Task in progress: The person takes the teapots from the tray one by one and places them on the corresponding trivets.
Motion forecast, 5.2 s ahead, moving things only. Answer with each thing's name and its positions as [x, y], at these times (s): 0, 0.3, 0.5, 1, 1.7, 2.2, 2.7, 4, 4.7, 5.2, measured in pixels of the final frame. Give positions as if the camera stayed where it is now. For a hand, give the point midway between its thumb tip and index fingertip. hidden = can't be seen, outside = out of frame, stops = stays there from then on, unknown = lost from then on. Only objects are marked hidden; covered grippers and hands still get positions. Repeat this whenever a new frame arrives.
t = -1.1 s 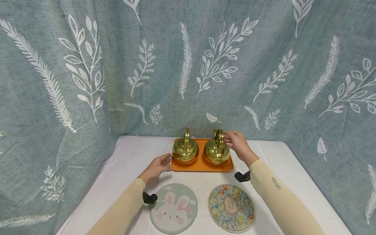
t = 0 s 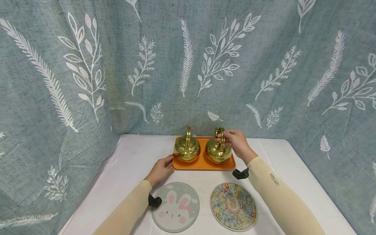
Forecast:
gold metal teapot: [218, 149] [219, 150] [218, 150] [219, 150] [222, 154] [224, 158] [226, 161] [235, 180] [234, 192] [235, 198]
right hand: [213, 132] [213, 132] [213, 132] [214, 133] [216, 135] [219, 138] [222, 141] [231, 159] [231, 170] [231, 176]

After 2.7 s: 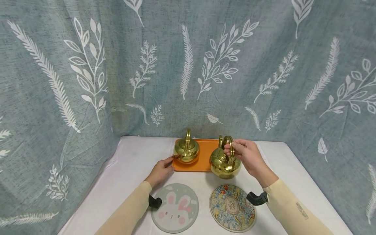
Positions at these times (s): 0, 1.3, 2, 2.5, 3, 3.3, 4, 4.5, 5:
gold metal teapot: [225, 163] [234, 181] [233, 193] [234, 199] [234, 201] stops
right hand: [221, 142] [230, 160] [230, 171] [230, 177] [230, 180] [232, 181] [235, 180] [241, 172] [240, 153]

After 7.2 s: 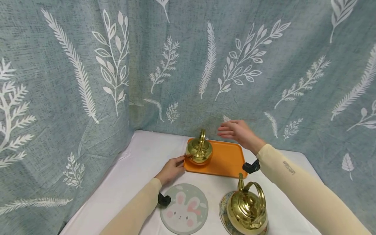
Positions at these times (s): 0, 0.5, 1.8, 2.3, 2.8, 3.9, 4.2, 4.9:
gold metal teapot: [199, 150] [199, 150] [199, 150] [199, 151] [200, 151] [201, 154] [200, 156] [195, 162]
right hand: [213, 123] [208, 125] [196, 132] [194, 133] [195, 133] [197, 133] [196, 135] [190, 140]

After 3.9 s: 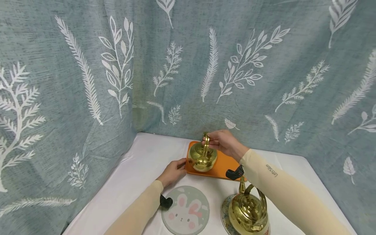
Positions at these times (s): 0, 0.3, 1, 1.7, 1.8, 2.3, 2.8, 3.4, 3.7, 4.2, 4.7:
gold metal teapot: [203, 156] [201, 157] [196, 164] [195, 171] [194, 172] [191, 179] [188, 187] [187, 197] [187, 199] stops
right hand: [198, 135] [198, 137] [192, 142] [191, 146] [191, 147] [186, 156] [184, 163] [183, 174] [182, 176] [182, 179] [190, 173]

